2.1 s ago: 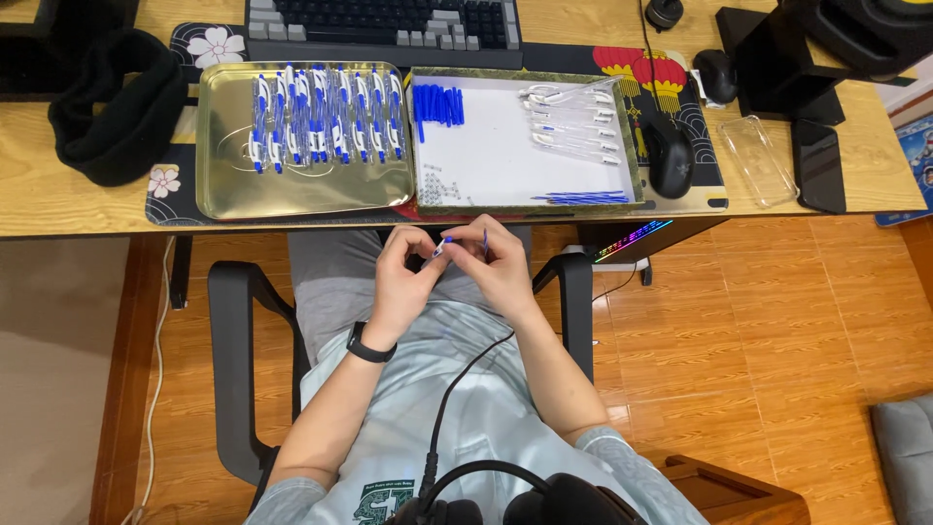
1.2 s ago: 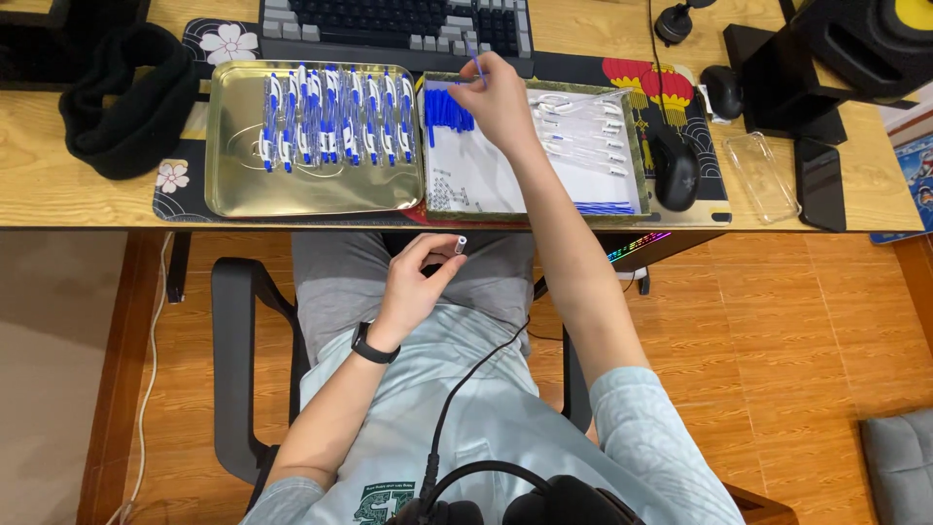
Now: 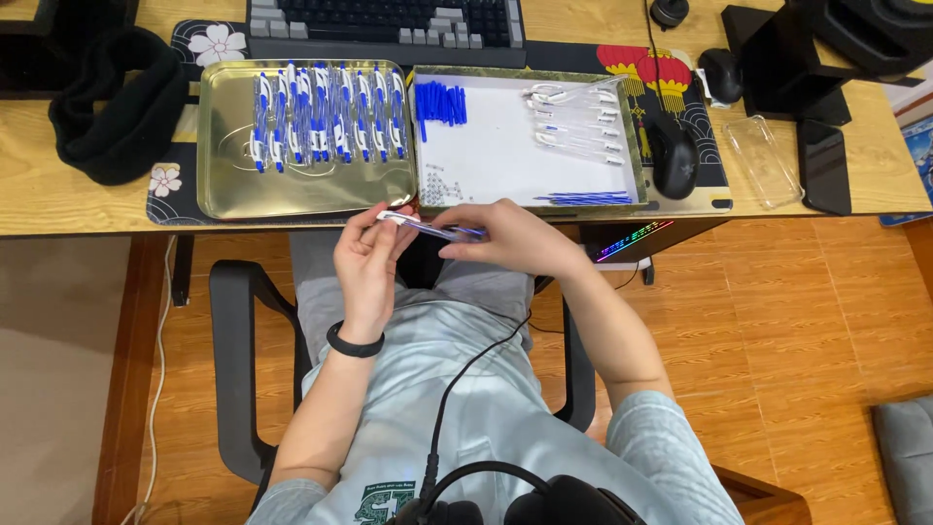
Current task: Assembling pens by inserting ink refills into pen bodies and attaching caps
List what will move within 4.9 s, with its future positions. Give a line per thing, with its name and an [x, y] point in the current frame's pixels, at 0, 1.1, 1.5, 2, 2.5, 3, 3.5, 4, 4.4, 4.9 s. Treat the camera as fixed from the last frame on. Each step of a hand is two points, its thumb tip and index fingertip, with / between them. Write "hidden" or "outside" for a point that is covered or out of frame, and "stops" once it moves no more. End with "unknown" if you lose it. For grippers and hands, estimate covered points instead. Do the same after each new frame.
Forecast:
clear pen barrel with white clip: [423, 226] [523, 106] [586, 107] [577, 107] stops
thin blue ink refill: [466, 232] [586, 152] [624, 114] [608, 111] [493, 188] [471, 151] [525, 178] [586, 164] [595, 165] [655, 100]
thin blue ink refill: hidden [442, 213] [432, 206] [432, 205] [447, 216] [423, 197] [504, 177] [575, 185] [572, 199] [572, 199]
left hand: [390, 224]/[386, 205] [438, 247]/[446, 238] [433, 240]/[441, 232] [434, 241]/[442, 233] [441, 241]/[448, 237] [423, 233]/[431, 227] [427, 234]/[450, 226] [412, 241]/[447, 222] [414, 240]/[447, 221] [415, 234]/[449, 221]
right hand: [439, 251]/[432, 223] [502, 134]/[504, 125] [595, 126]/[601, 119] [595, 131]/[598, 116] [443, 199]/[438, 195] [456, 170]/[458, 166] [485, 185]/[469, 176] [576, 189]/[583, 188] [585, 194]/[591, 192] [651, 100]/[650, 117]

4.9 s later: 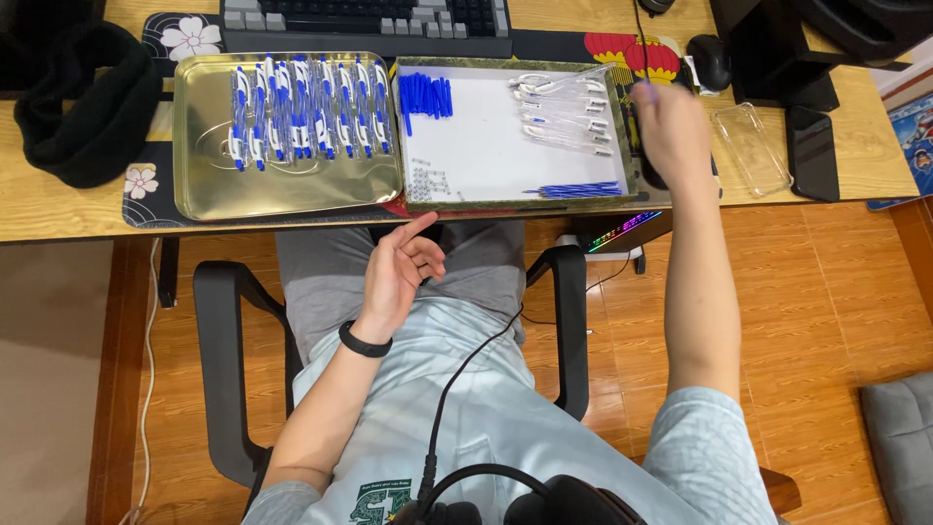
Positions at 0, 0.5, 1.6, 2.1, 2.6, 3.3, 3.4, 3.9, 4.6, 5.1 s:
blue and white click pen: [238, 124] [238, 124] [238, 124] [238, 124] [232, 116] [173, 142] [202, 170] [355, 222] [399, 252] [413, 242]
thin blue ink refill: [641, 88] [657, 120] [660, 119] [660, 117] [662, 118] [657, 128] [664, 125] [663, 127] [666, 119] [658, 126]
black wired computer mouse: [656, 157] [659, 135] [657, 127] [657, 126] [658, 124] [654, 128] [657, 128] [656, 128] [664, 128] [656, 130]
left hand: [402, 229]/[436, 215] [399, 226]/[439, 228] [398, 227]/[433, 258] [214, 125]/[216, 116] [227, 134]/[228, 121] [167, 163]/[116, 123] [185, 189]/[139, 156] [333, 231]/[321, 196] [402, 248]/[415, 251] [413, 243]/[421, 221]
right hand: [637, 87]/[637, 105] [645, 123]/[671, 101] [647, 125]/[668, 107] [647, 124]/[668, 106] [645, 126]/[668, 108] [641, 126]/[658, 107] [642, 127]/[665, 116] [640, 130]/[664, 113] [645, 128]/[677, 105] [641, 129]/[659, 108]

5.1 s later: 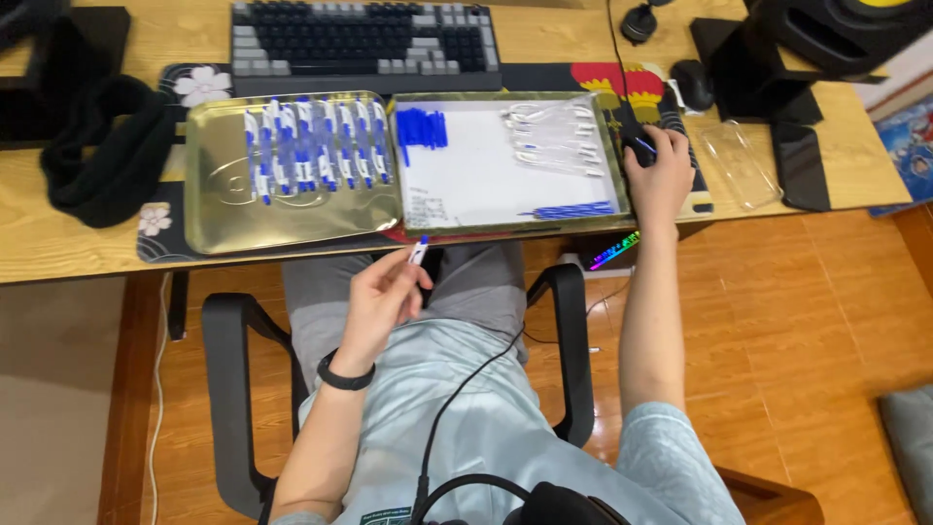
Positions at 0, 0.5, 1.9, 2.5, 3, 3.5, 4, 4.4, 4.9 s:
thin blue ink refill: [646, 147] [649, 150] [642, 153] [646, 151] [518, 253] [464, 281] [457, 285] [459, 282] [449, 286]
black wired computer mouse: [641, 152] [646, 154] [637, 158] [639, 160] [638, 171] stops
left hand: [412, 268]/[420, 246] [408, 264]/[407, 243] [401, 261]/[402, 250] [404, 259]/[412, 241] [420, 263]/[419, 246] [408, 259]/[406, 244] [412, 265]/[405, 254] [405, 261]/[397, 243] [403, 263]/[395, 248]
right hand: [629, 151]/[645, 130] [635, 152]/[649, 137] [623, 157]/[644, 135] [648, 144]/[650, 129] [490, 243]/[480, 249] [431, 271]/[421, 266] [428, 273]/[418, 271] [427, 270]/[417, 268] [419, 271]/[409, 267]

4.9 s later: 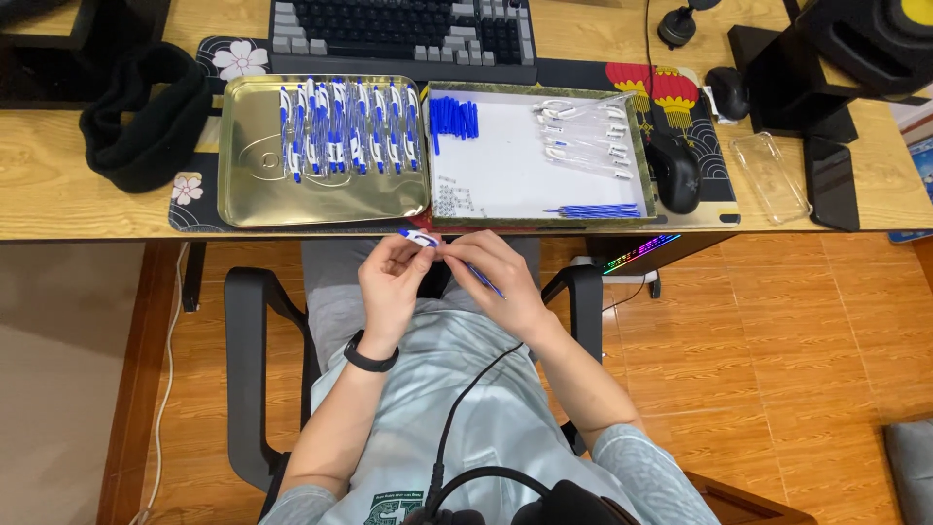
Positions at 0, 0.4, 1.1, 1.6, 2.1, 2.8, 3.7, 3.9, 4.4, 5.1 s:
blue and white click pen: [437, 246] [443, 261] [449, 263] [459, 256] [459, 254] [461, 255] [458, 234] [462, 226] [500, 134] [596, 130]
thin blue ink refill: [478, 274] [491, 252] [494, 259] [549, 126] [503, 93] [506, 101] [505, 239] [482, 235] [518, 172] [612, 122]
blue pen plunger: hidden hidden [459, 253] [511, 145] [481, 119] stops
left hand: [430, 249]/[423, 233] [446, 262]/[440, 252] [461, 261]/[444, 260] [468, 265]/[461, 251] [465, 263]/[461, 252] [467, 264]/[464, 252] [403, 231]/[411, 223] [437, 244]/[447, 243] stops
right hand: [450, 257]/[440, 252] [467, 255]/[453, 254] [459, 256]/[455, 244] [513, 136]/[514, 127] [504, 112]/[501, 131] [498, 108]/[500, 130] [483, 246]/[474, 226] [444, 242]/[450, 235] [471, 169]/[469, 151] [602, 140]/[605, 135]

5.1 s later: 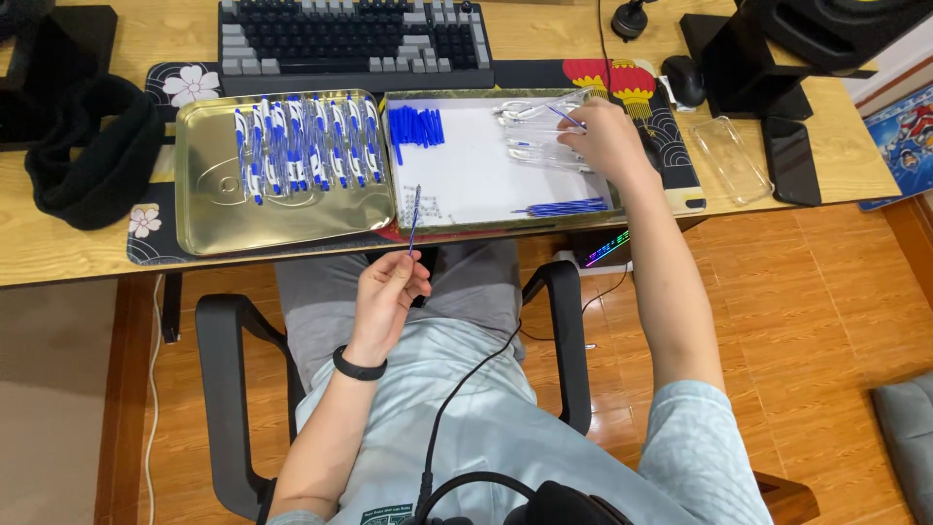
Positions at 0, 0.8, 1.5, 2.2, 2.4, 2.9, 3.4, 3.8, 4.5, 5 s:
blue and white click pen: [243, 153] [243, 153] [243, 153] [243, 153] [243, 153] [243, 153] [243, 153] [241, 154] [183, 161] [349, 199]
thin blue ink refill: [569, 120] [481, 157] [450, 231] [563, 181] [573, 180] [645, 134] [629, 145] [629, 141] [635, 144] [647, 142]
thin blue ink refill: [414, 222] [417, 218] [421, 235] [560, 201] stops
left hand: [408, 260]/[419, 257] [403, 255]/[413, 252] [409, 260]/[426, 250] [397, 254]/[416, 254] [395, 255]/[416, 254] [300, 237]/[356, 235] [229, 188]/[226, 168] [244, 192]/[241, 176] [159, 158]/[159, 160] [358, 261]/[341, 212]
right hand: [561, 137]/[564, 133] [448, 178]/[447, 174] [419, 238]/[411, 234] [562, 201]/[561, 198] [565, 191]/[563, 195] [641, 134]/[649, 122] [613, 156]/[634, 127] [616, 152]/[639, 126] [622, 151]/[643, 125] [626, 152]/[651, 129]

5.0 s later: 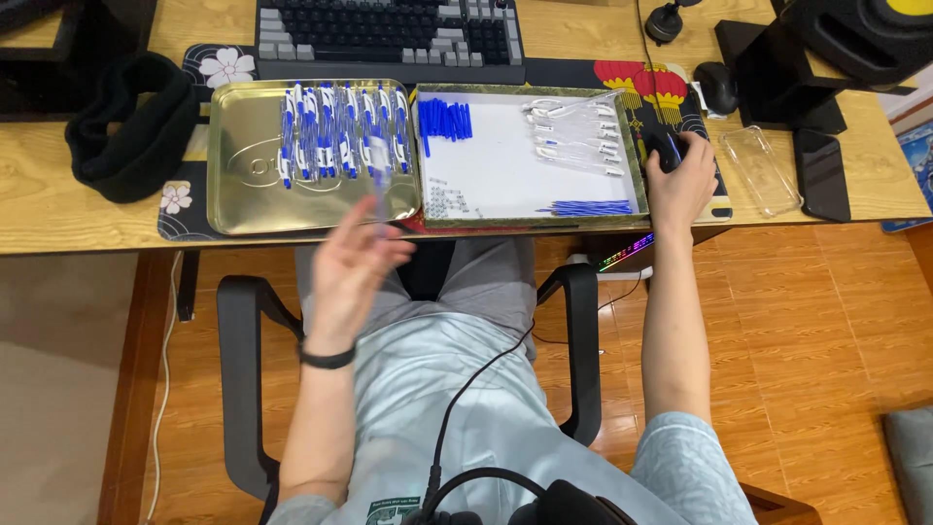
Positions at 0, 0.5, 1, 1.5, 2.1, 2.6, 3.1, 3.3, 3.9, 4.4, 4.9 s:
blue and white click pen: [380, 187] [426, 250] [447, 254] [456, 265] [438, 264] [442, 249] [431, 257] [435, 251] stops
thin blue ink refill: [676, 147] [673, 147] [669, 148] [643, 145] [647, 146] [651, 145] [658, 150] [673, 148] [617, 220] [494, 272] [492, 266]
black wired computer mouse: [668, 153] [671, 154] [668, 154] [649, 137] [649, 139] [653, 139] [664, 151] stops
left hand: [386, 248]/[371, 199] [419, 250]/[450, 245] [444, 265]/[451, 257] [451, 266]/[457, 253] [435, 253]/[443, 245] [446, 259]/[437, 249] [422, 245]/[442, 244] [435, 250]/[442, 243] [448, 261]/[448, 240] [433, 252]/[431, 235] [440, 257]/[432, 238]
right hand: [654, 157]/[681, 135] [657, 158]/[688, 133] [653, 159]/[682, 132] [637, 151]/[646, 116] [637, 152]/[647, 120] [643, 156]/[658, 124] [658, 146]/[675, 127] [685, 137]/[700, 109] [636, 200]/[577, 204] [456, 259]/[447, 250] [456, 260]/[449, 253]

